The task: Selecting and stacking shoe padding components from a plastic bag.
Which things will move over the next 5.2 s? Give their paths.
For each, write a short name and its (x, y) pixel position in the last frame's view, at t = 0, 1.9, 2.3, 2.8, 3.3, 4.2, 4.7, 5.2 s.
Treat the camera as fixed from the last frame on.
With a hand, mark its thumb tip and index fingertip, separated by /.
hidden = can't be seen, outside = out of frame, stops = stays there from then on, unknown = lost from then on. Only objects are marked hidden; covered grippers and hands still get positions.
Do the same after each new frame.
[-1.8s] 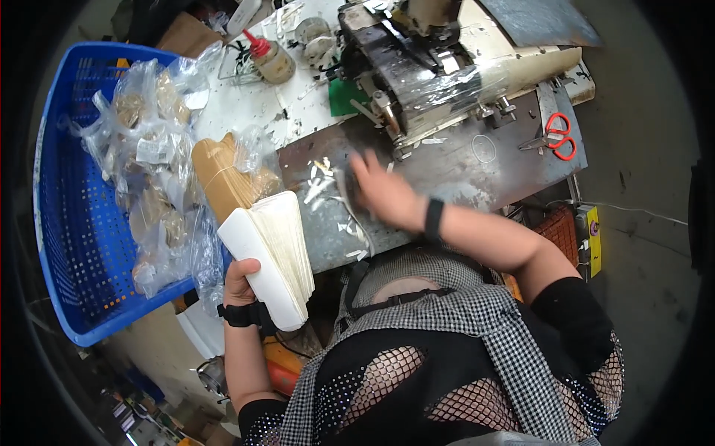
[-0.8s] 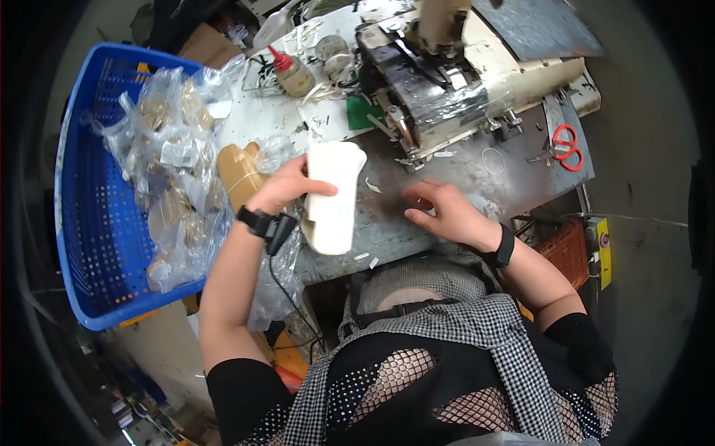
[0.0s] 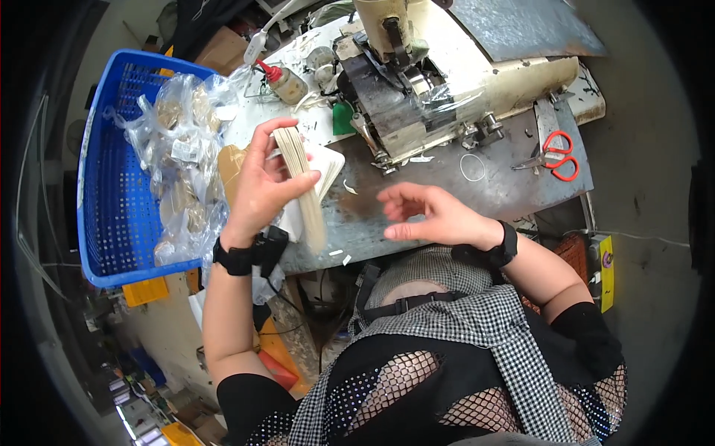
small stack of tan and white padding pieces: (299, 184) (381, 181) (407, 191) (428, 219) (411, 167) (423, 149) (436, 155) (443, 135)
left hand: (318, 177)/(298, 125) (377, 171)/(369, 108) (398, 194)/(396, 122) (401, 219)/(436, 157) (376, 140)/(390, 144) (384, 124)/(392, 137) (413, 151)/(427, 133) (398, 125)/(411, 133)
right hand: (392, 229)/(382, 204) (395, 174)/(386, 179) (429, 182)/(432, 229) (414, 216)/(406, 215) (422, 166)/(409, 173) (431, 133)/(419, 141) (449, 165)/(442, 166) (451, 128)/(443, 133)

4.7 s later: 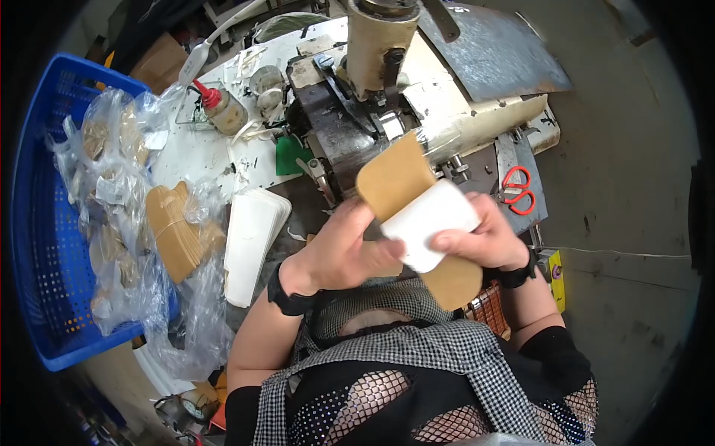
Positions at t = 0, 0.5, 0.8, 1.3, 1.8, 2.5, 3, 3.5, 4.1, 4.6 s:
small stack of tan and white padding pieces: (422, 221) (423, 190) (420, 221) (459, 187) (395, 209) (408, 220) (449, 178) (395, 217) (436, 187) (407, 226)
left hand: (403, 223)/(411, 193) (368, 174)/(380, 182) (385, 226)/(389, 207) (382, 191)/(385, 177) (347, 176)/(361, 197) (361, 194)/(375, 212) (379, 187)/(388, 182) (347, 182)/(366, 201) (436, 220)/(427, 188) (423, 270)/(395, 215)
right hand: (437, 233)/(424, 229) (435, 184)/(421, 186) (433, 240)/(431, 246) (458, 196)/(448, 196) (402, 210)/(400, 220) (413, 240)/(418, 250) (447, 183)/(447, 190) (398, 230)/(402, 241) (430, 228)/(436, 229) (423, 210)/(412, 172)

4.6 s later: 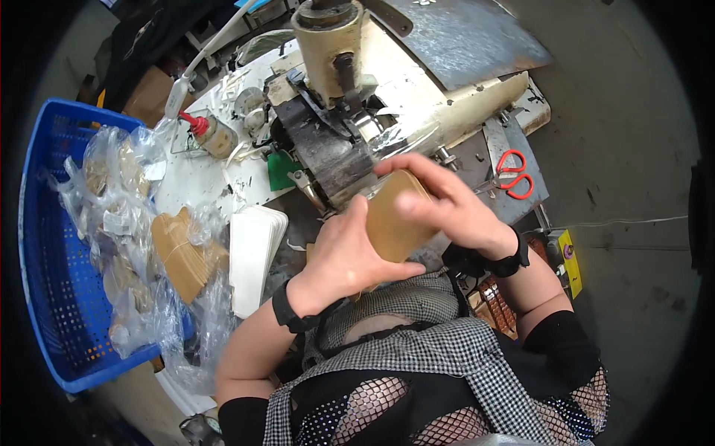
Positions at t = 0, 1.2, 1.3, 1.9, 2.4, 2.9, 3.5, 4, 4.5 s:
small stack of tan and white padding pieces: (391, 223) (340, 219) (337, 219) (317, 210) (315, 210) (320, 206) stops
left hand: (414, 264)/(382, 214) (329, 224)/(330, 192) (326, 220)/(326, 192) (312, 185)/(307, 186) (312, 191)/(305, 188) (314, 190)/(309, 189) (309, 187)/(307, 186) (312, 191)/(311, 187) (315, 188)/(313, 187)
right hand: (399, 205)/(388, 170) (385, 192)/(373, 168) (387, 188)/(377, 163) (399, 172)/(385, 160) (480, 76)/(484, 57) (476, 88)/(474, 73) (478, 75)/(478, 59) (474, 96)/(469, 82) (462, 111)/(452, 98)

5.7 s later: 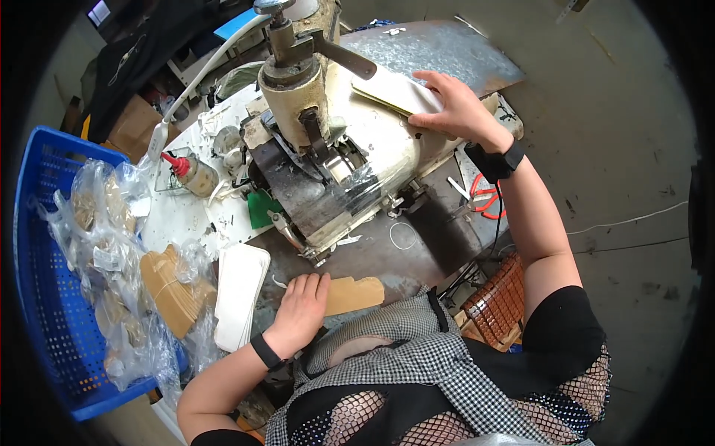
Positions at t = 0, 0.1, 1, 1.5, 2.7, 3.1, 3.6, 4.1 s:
small stack of tan and white padding pieces: (344, 295) (345, 298) (343, 266) (339, 279) (330, 295) (361, 305) (362, 297) (339, 254)
left hand: (319, 317)/(326, 276) (320, 316)/(324, 282) (307, 296)/(301, 277) (311, 292)/(311, 284) (325, 286)/(317, 225) (350, 299)/(358, 235) (350, 301)/(365, 236) (302, 223)/(318, 239)
right hand: (415, 120)/(417, 76) (417, 114)/(421, 76) (389, 256)/(383, 242) (399, 265)/(387, 253) (374, 296)/(356, 262) (368, 294)/(376, 326) (363, 295)/(361, 312) (361, 249)/(356, 271)

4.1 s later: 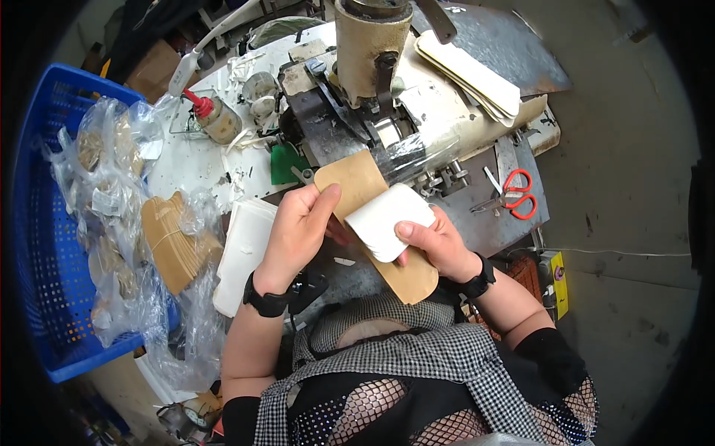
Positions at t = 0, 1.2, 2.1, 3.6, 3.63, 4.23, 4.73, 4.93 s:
small stack of tan and white padding pieces: (378, 225) (415, 230) (391, 227) (360, 222) (357, 222) (370, 241) (343, 225) (331, 224)
left hand: (335, 185)/(348, 205) (394, 255)/(393, 219) (346, 192)/(358, 213) (393, 227)/(396, 214) (386, 232)/(392, 220) (351, 248)/(354, 213) (325, 207)/(321, 216) (307, 189)/(304, 206)
right hand: (399, 224)/(387, 247) (436, 259)/(445, 273) (404, 245)/(419, 264) (406, 295)/(395, 263) (421, 270)/(409, 235) (407, 230)/(397, 194) (412, 207)/(405, 178) (406, 213)/(391, 194)

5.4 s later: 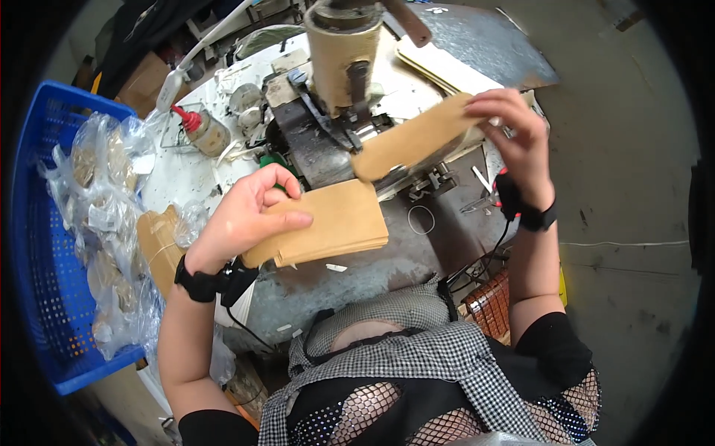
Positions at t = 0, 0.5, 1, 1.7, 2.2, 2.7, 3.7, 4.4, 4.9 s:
small stack of tan and white padding pieces: (321, 223) (326, 230) (326, 213) (325, 235) (339, 300) (293, 273) (351, 240) (322, 231) (329, 217)
left hand: (307, 213)/(302, 208) (301, 213)/(297, 210) (302, 179)/(296, 188) (306, 228)/(320, 202) (282, 224)/(325, 258) (265, 223)/(280, 234) (340, 235)/(348, 204) (299, 206)/(294, 212) (308, 181)/(306, 194)
right hand: (479, 125)/(475, 110) (495, 85)/(500, 76) (417, 177)/(408, 154) (494, 86)/(489, 84) (417, 211)/(401, 197) (376, 201)/(359, 185) (498, 103)/(493, 99) (485, 111)/(489, 106) (435, 155)/(426, 141)

